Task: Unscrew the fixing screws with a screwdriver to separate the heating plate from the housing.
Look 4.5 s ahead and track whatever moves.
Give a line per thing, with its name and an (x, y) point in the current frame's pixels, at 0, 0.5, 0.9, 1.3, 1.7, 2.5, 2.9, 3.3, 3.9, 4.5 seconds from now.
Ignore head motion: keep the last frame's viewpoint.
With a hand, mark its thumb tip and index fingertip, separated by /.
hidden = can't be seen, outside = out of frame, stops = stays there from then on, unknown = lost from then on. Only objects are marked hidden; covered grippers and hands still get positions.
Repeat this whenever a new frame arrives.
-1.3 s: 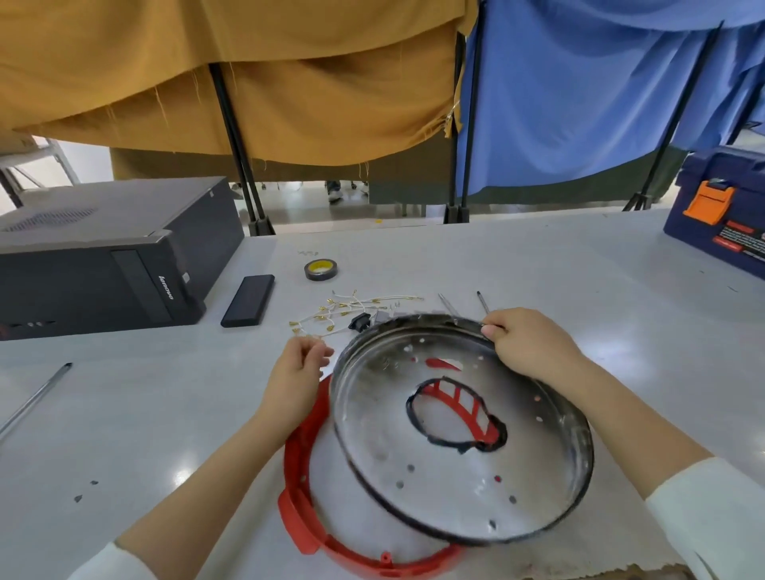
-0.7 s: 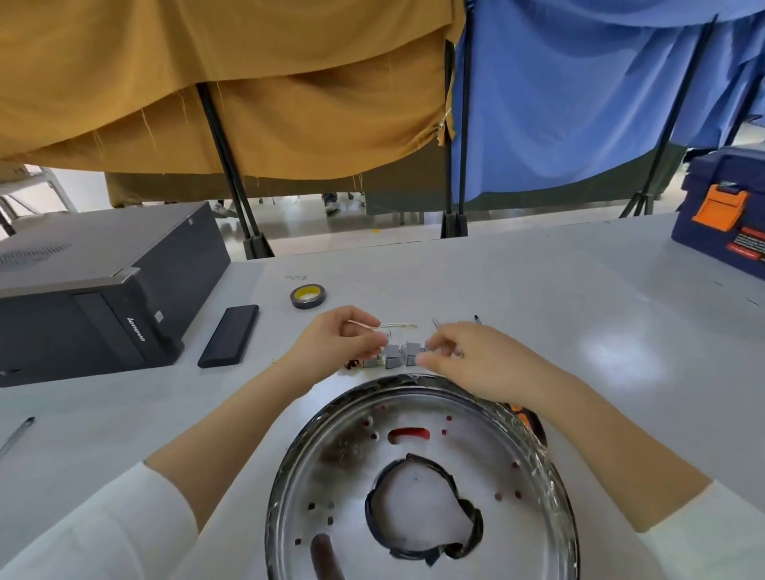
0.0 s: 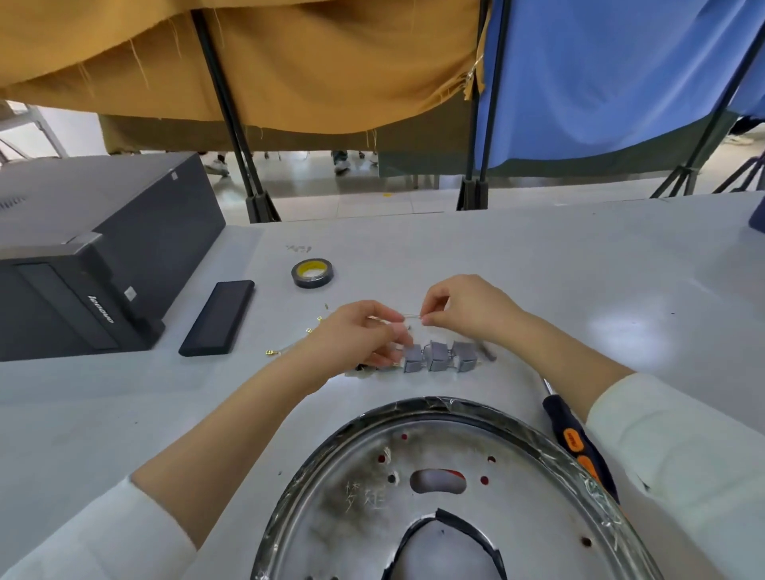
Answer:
round metal heating plate: (452, 526) (452, 526) (494, 552) (559, 508) (510, 515) (526, 572) (550, 547) (555, 540) (558, 555) (526, 484)
red plastic housing ring: outside outside outside outside (217, 563) outside outside outside (213, 577) (239, 534)
screwdriver with black and orange handle: (559, 413) (559, 413) (559, 413) (559, 413) (559, 413) (546, 379) (562, 360) (597, 413) stops
left hand: (402, 326)/(402, 323) (392, 376)/(400, 383) (347, 405)/(376, 415) (291, 453)/(327, 429) (190, 429)/(231, 406) (417, 390)/(384, 433) (438, 378)/(404, 419) (449, 377)/(415, 411) (360, 450)/(334, 451) (402, 462)/(370, 432)
right hand: (420, 317)/(421, 319) (417, 348)/(434, 366) (520, 402)/(535, 430) (587, 394)/(596, 412) (533, 402)/(538, 416) (561, 398)/(583, 423) (568, 366)/(569, 367) (538, 337)/(535, 365) (544, 417)/(576, 438) (514, 376)/(549, 383)

